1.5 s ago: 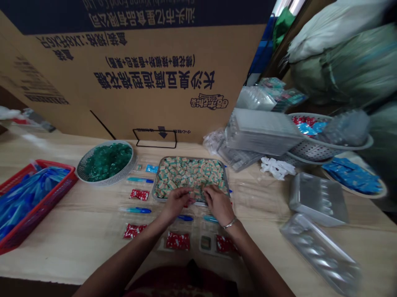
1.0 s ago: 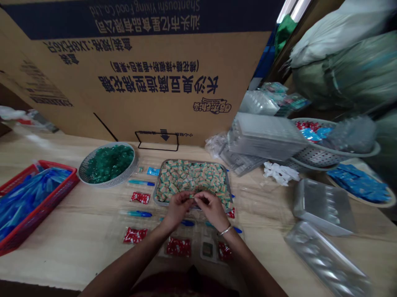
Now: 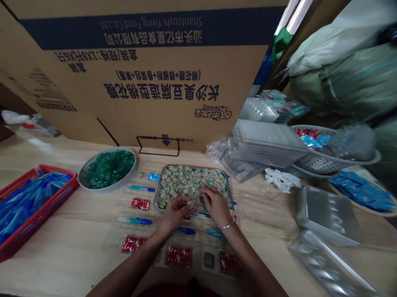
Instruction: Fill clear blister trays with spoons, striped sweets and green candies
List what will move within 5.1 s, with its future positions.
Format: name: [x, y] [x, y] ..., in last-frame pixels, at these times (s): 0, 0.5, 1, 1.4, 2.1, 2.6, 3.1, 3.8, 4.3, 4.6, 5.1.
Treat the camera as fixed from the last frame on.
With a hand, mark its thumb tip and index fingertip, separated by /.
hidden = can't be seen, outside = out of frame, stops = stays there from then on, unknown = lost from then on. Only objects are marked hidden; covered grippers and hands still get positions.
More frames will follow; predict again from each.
metal tray of striped sweets: [194, 187] [194, 187] [194, 187] [194, 187] [194, 191] [193, 185] [186, 176] stops
small stack of striped sweets: [189, 204] [192, 203] [189, 202] [191, 203] hidden hidden hidden hidden [151, 257] [152, 257] [154, 255]
left hand: [194, 206]/[189, 201] [196, 205]/[191, 200] [194, 205]/[189, 200] [196, 210]/[192, 203] [165, 187]/[163, 182] [163, 179]/[159, 175] [160, 172]/[156, 169] [147, 214]/[149, 210] [149, 262]/[153, 260] [150, 259]/[153, 261] [151, 255]/[154, 260]
right hand: [202, 197]/[197, 197] [195, 201]/[194, 204] [199, 205]/[196, 204] [194, 204]/[192, 205] [227, 196]/[229, 198] [223, 185]/[224, 188] [216, 178]/[217, 181] [190, 238]/[189, 239] [159, 257]/[154, 258] [160, 258]/[155, 261] [172, 234]/[169, 239]

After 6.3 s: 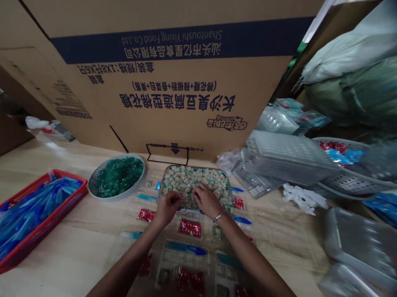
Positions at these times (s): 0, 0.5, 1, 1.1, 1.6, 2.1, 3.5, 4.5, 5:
small stack of striped sweets: [182, 199] [194, 197] [196, 199] [197, 200] [194, 199] [191, 208] hidden hidden [116, 264]
left hand: [182, 200]/[183, 200] [195, 201]/[192, 194] [200, 202]/[197, 199] [201, 203]/[199, 201] [198, 203]/[194, 198] [196, 213]/[196, 208] [113, 260]/[119, 259] [114, 261]/[115, 265] [174, 204]/[177, 209]
right hand: [196, 196]/[193, 196] [205, 197]/[199, 196] [210, 199]/[205, 199] [202, 203]/[199, 203] [207, 207]/[204, 207] [194, 208]/[193, 206] [187, 197]/[186, 200] [180, 197]/[178, 197] [203, 198]/[199, 199]

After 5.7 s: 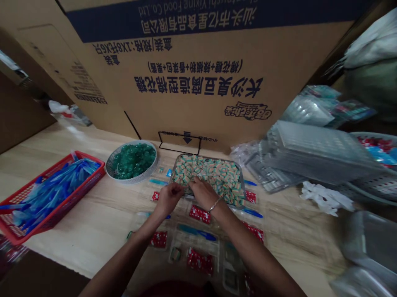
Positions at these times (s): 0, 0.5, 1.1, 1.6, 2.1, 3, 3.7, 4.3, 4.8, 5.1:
small stack of striped sweets: [184, 190] [200, 191] [199, 191] [183, 194] [188, 195] hidden [145, 197] [182, 211] [191, 214] [187, 219]
left hand: [182, 192]/[183, 192] [201, 190]/[200, 191] [199, 193]/[196, 191] [185, 193]/[181, 192] [190, 195]/[187, 194] [141, 196]/[144, 195] [146, 201]/[148, 196] [181, 211]/[179, 206] [191, 214]/[190, 209] [188, 223]/[185, 217]
right hand: [195, 190]/[187, 191] [202, 191]/[202, 190] [199, 192]/[201, 194] [195, 181]/[192, 183] [189, 194]/[190, 196] [196, 213]/[196, 213] [217, 212]/[216, 210] [180, 220]/[182, 216] [191, 214]/[193, 214] [187, 224]/[189, 220]

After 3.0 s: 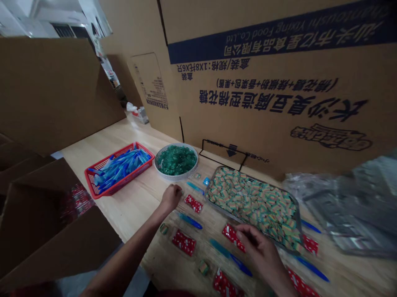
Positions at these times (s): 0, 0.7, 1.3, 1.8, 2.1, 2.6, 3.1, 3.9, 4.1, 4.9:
metal tray of striped sweets: [254, 205] [254, 205] [254, 205] [254, 205] [254, 205] [254, 205] [254, 205] [249, 200] [251, 198] outside
small stack of striped sweets: hidden [182, 194] [222, 222] [232, 229] [225, 233] [197, 209] [179, 194] [183, 194] stops
left hand: [179, 192]/[182, 192] [183, 199]/[185, 194] [223, 222]/[220, 216] [234, 229]/[232, 224] [230, 237]/[225, 230] [178, 195]/[178, 191] [177, 195]/[177, 193] [207, 185]/[208, 183] [213, 178]/[213, 181] [249, 269]/[247, 264]
right hand: [238, 232]/[234, 231] [261, 241]/[258, 237] [221, 230]/[222, 228] [234, 230]/[234, 231] [227, 239]/[226, 235] [194, 212]/[195, 214] [181, 196]/[180, 197] [303, 226]/[299, 222] [303, 220]/[298, 213] outside

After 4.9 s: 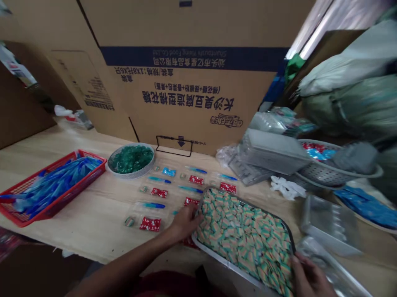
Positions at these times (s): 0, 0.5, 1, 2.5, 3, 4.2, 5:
metal tray of striped sweets: [243, 238] [239, 230] [247, 231] stops
small stack of striped sweets: hidden hidden hidden [220, 229] [215, 223] [215, 226] [211, 223]
left hand: [198, 217]/[198, 215] [202, 207]/[204, 208] [208, 212]/[208, 212] [224, 233]/[223, 229] [217, 229]/[218, 223] [218, 232]/[218, 226] [214, 228]/[213, 224]
right hand: [289, 255]/[290, 254] [273, 235]/[268, 234] [220, 213]/[217, 215] [225, 229]/[223, 232] [230, 209]/[226, 209] [229, 221]/[224, 219] [215, 224]/[213, 228]

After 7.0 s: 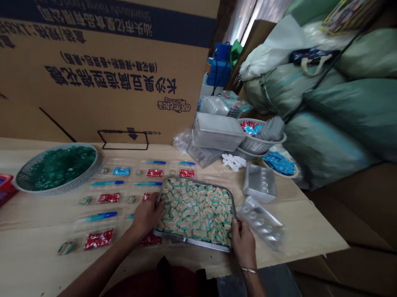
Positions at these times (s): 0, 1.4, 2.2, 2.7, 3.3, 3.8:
metal tray of striped sweets: [195, 212] [317, 243] [318, 236] [296, 221] stops
left hand: [161, 200]/[161, 197] [182, 226]/[177, 211] unknown
right hand: [234, 220]/[232, 220] [367, 283]/[359, 293] [334, 214]/[329, 215] unknown

